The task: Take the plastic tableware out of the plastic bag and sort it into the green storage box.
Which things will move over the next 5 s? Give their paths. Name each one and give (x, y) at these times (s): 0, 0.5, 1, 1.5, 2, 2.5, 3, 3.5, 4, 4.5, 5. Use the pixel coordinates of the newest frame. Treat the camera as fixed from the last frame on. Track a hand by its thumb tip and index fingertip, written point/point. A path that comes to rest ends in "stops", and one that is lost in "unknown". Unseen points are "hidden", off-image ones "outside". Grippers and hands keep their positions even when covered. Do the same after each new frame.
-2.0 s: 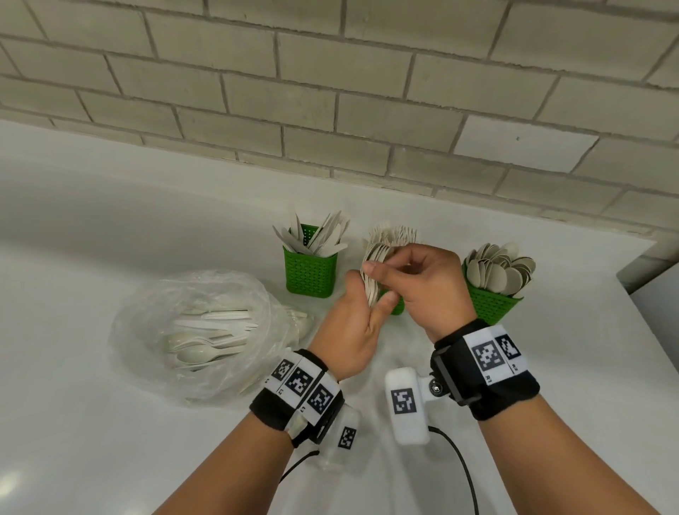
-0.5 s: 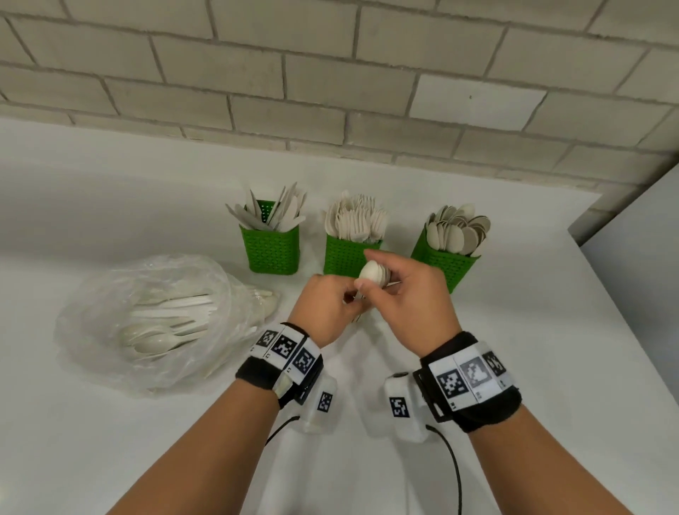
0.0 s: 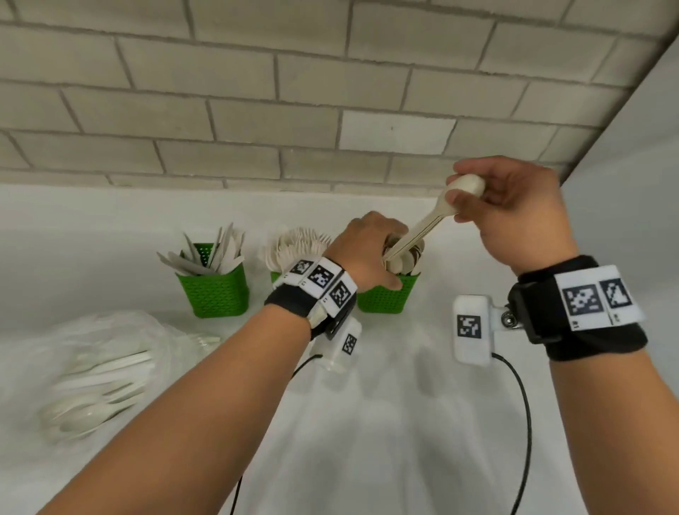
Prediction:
bunch of white plastic spoons: (433, 219) (439, 213) (429, 215) (408, 232) hidden hidden hidden hidden hidden hidden hidden
clear plastic bag: (90, 382) (90, 382) (90, 382) (90, 382) (90, 382) (90, 382) (90, 382) (106, 386) (121, 373) (107, 396) (107, 375)
bunch of mixed white plastic cutlery: (95, 393) (95, 393) (95, 393) (95, 393) (95, 393) (95, 393) (95, 393) (82, 401) (98, 371) (106, 354) (82, 327)
left hand: (402, 282)/(403, 235) (388, 248)/(389, 239) (403, 250)/(391, 236) (402, 237)/(406, 222) (386, 205)/(396, 202) (324, 208)/(337, 202) (51, 405)/(39, 378) (15, 399)/(33, 348) outside/(42, 347) (23, 393)/(45, 342) (63, 371)/(39, 298)
right hand: (452, 193)/(454, 168) (462, 177)/(466, 167) (449, 181)/(448, 166) (410, 223)/(399, 210) (387, 252)/(397, 215) (332, 237)/(336, 217) (93, 404)/(98, 375) (109, 423)/(95, 380) (100, 395)/(108, 373) (86, 390)/(93, 358) (66, 356)/(62, 348)

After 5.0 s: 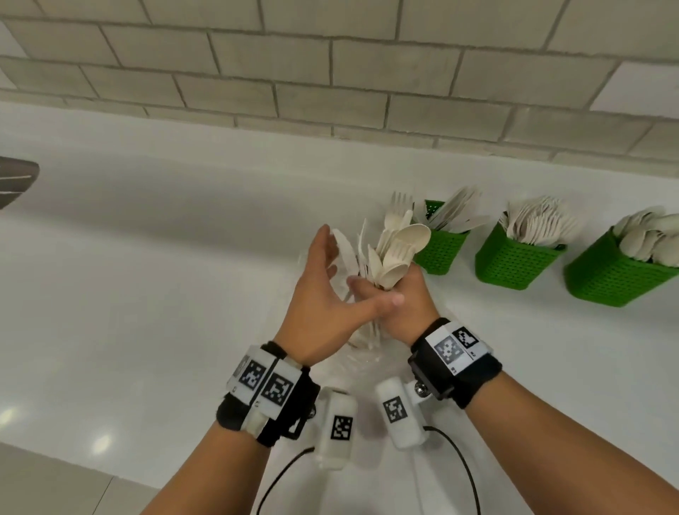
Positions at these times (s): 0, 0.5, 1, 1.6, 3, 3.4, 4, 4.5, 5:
bunch of mixed white plastic cutlery: (382, 260) (561, 256) (559, 301) (557, 309) (503, 282) (501, 275) (520, 271) (539, 261) (548, 273)
white plastic spoon: hidden hidden hidden (629, 260) outside (587, 227) outside hidden hidden
left hand: (399, 294)/(345, 230) (615, 281)/(570, 246) (579, 321)/(575, 305) (599, 318)/(589, 313) (534, 290)/(533, 291) (529, 279)/(524, 277) (565, 276)/(542, 268) (574, 262)/(567, 260) (593, 274)/(586, 267)
right hand: (352, 281)/(357, 274) (521, 269)/(510, 264) (566, 349)/(556, 330) (638, 248)/(638, 255) outside (577, 224)/(564, 212) outside (670, 222)/(650, 210) (673, 207)/(669, 204)

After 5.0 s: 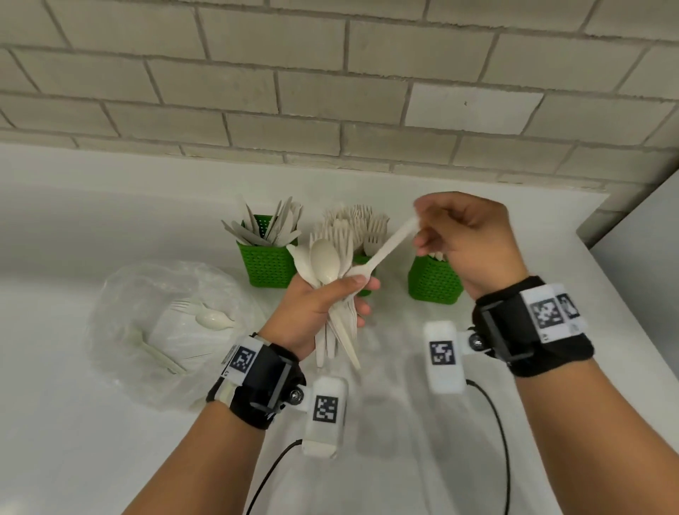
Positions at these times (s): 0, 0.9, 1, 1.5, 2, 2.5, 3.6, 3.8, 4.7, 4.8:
bunch of mixed white plastic cutlery: (332, 281) (327, 292) (328, 291) (321, 292) (325, 285) (300, 276) (319, 183) (336, 181) (348, 197) (345, 200)
few white plastic forks: (387, 246) (384, 236) (384, 236) (377, 240) (397, 240) (412, 255) (376, 209) (368, 211) (374, 232) hidden
left hand: (366, 279)/(366, 273) (353, 287)/(358, 274) (353, 285)/(358, 276) (338, 275)/(347, 275) (353, 278)/(354, 295) (321, 264)/(327, 278) (351, 185)/(345, 181) (363, 182)/(354, 202) (362, 212)/(351, 224) (362, 214)/(351, 227)
right hand: (423, 211)/(414, 209) (370, 244)/(380, 270) (360, 250)/(363, 264) (352, 253)/(349, 254) (387, 230)/(383, 250) (398, 231)/(386, 256) (358, 219)/(372, 230) (352, 228)/(366, 243) (355, 244)/(366, 204) (356, 257)/(362, 207)

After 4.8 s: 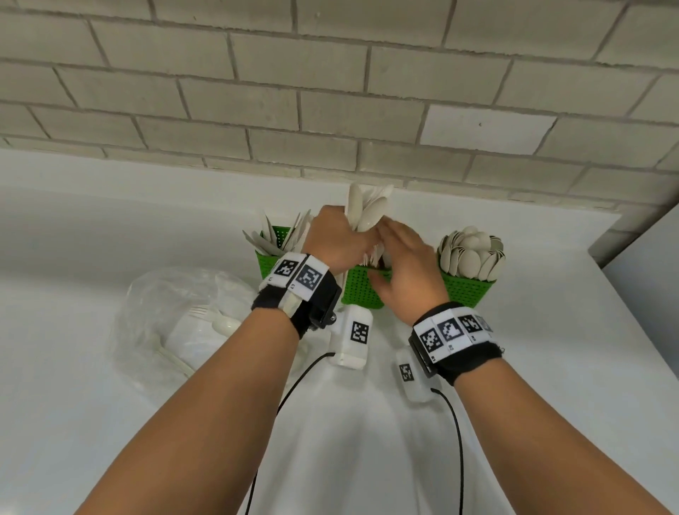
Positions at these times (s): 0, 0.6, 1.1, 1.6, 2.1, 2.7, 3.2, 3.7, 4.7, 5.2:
bunch of mixed white plastic cutlery: (363, 214) (351, 265) (324, 275) (306, 270) (289, 268) (283, 268) (272, 263) (218, 272) (264, 291) (266, 285)
white plastic fork: hidden (380, 241) (361, 292) (374, 260) (401, 207) hidden hidden hidden hidden hidden
white plastic knife: hidden hidden (358, 274) (361, 276) (361, 284) (353, 293) (330, 276) (305, 198) hidden hidden
white plastic fork: hidden hidden hidden hidden hidden hidden hidden hidden (298, 266) (316, 264)
left hand: (379, 229)/(369, 241) (382, 268)/(383, 270) (356, 280)/(357, 283) (339, 260)/(341, 266) (320, 252)/(320, 262) (313, 258)/(314, 268) (306, 253)/(307, 264) (239, 243)/(255, 248) (285, 277)/(305, 276) (289, 274)/(302, 269)
right hand: (372, 270)/(379, 221) (390, 214)/(380, 215) (365, 305)/(362, 266) (378, 282)/(391, 306) (410, 227)/(403, 250) (382, 237)/(399, 208) (333, 261)/(331, 251) (313, 189)/(314, 195) (311, 228)/(314, 248) (336, 232)/(325, 231)

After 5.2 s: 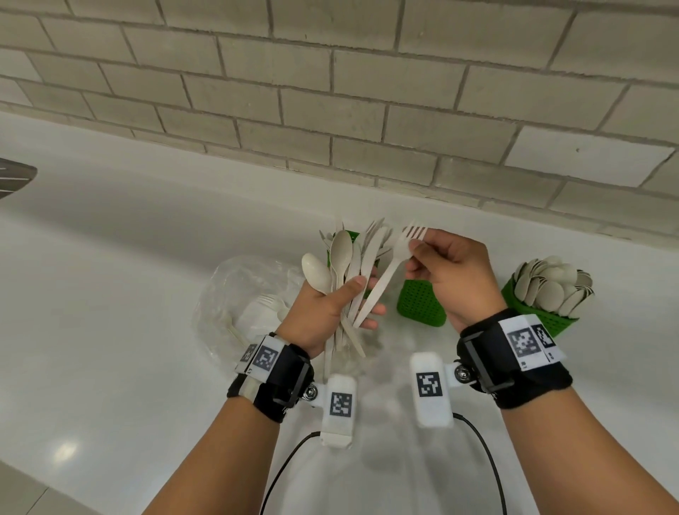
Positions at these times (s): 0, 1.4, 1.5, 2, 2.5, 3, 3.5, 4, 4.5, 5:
bunch of mixed white plastic cutlery: (339, 285) (349, 286) (352, 286) (357, 292) (322, 284) (308, 264) (306, 257) (328, 253) (349, 256) hidden
white plastic fork: (389, 272) (464, 254) hidden hidden hidden hidden hidden hidden hidden hidden
few white plastic knives: (367, 260) (371, 268) (377, 273) (393, 306) (416, 283) (402, 215) hidden hidden hidden hidden
pair of white plastic spoons: hidden hidden hidden hidden hidden hidden hidden (353, 242) (359, 263) (541, 272)
left hand: (363, 277)/(375, 275) (369, 274)/(382, 270) (377, 277)/(391, 274) (390, 285)/(404, 286) (343, 269)/(364, 270) (325, 254)/(342, 266) (306, 245)/(328, 266) (311, 235)/(322, 258) (350, 245)/(356, 263) (367, 238)/(374, 256)
right hand: (413, 244)/(404, 242) (445, 263)/(444, 253) (422, 254)/(422, 251) (383, 269)/(400, 295) (411, 259)/(417, 283) (381, 211)/(384, 213) (327, 228)/(327, 231) (367, 234)/(360, 220) (355, 238)/(364, 239) (563, 223)/(575, 257)

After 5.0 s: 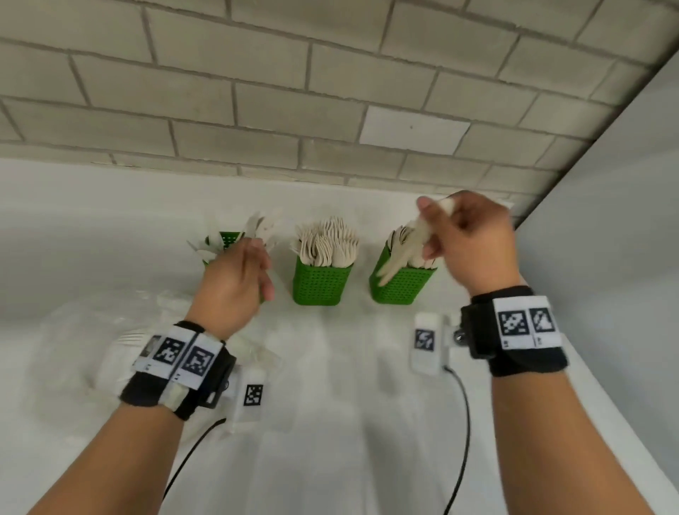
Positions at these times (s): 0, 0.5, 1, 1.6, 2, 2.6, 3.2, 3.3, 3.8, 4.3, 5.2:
clear plastic bag: (106, 361) (106, 361) (106, 361) (106, 361) (106, 361) (106, 361) (106, 361) (152, 367) (156, 364) (155, 372) (152, 373)
pair of white plastic spoons: (414, 242) (452, 231) (450, 222) (462, 214) (468, 209) (423, 240) hidden hidden hidden hidden hidden
white plastic knife: (255, 236) (205, 249) hidden hidden hidden hidden hidden hidden hidden hidden hidden
small handful of white plastic cutlery: hidden hidden hidden (155, 364) (155, 364) (155, 364) (157, 370) (157, 371) (158, 377) (157, 380) (205, 328)
left hand: (250, 240)/(264, 258) (166, 214)/(149, 184) (212, 227)/(207, 216) (420, 249)/(425, 237) (410, 249)/(410, 244) (414, 252)/(419, 244) (134, 389)/(82, 360) (122, 421)/(86, 361) (116, 396)/(77, 334) (117, 379)/(87, 340) (58, 373)/(76, 323)
right hand: (423, 198)/(434, 224) (450, 201)/(459, 221) (451, 194)/(461, 213) (473, 174)/(482, 202) (483, 170)/(488, 193) (427, 222)/(419, 216) (176, 358)/(160, 355) (187, 374)/(180, 355) (164, 403)/(191, 379) (157, 407)/(169, 390) (163, 345)/(166, 344)

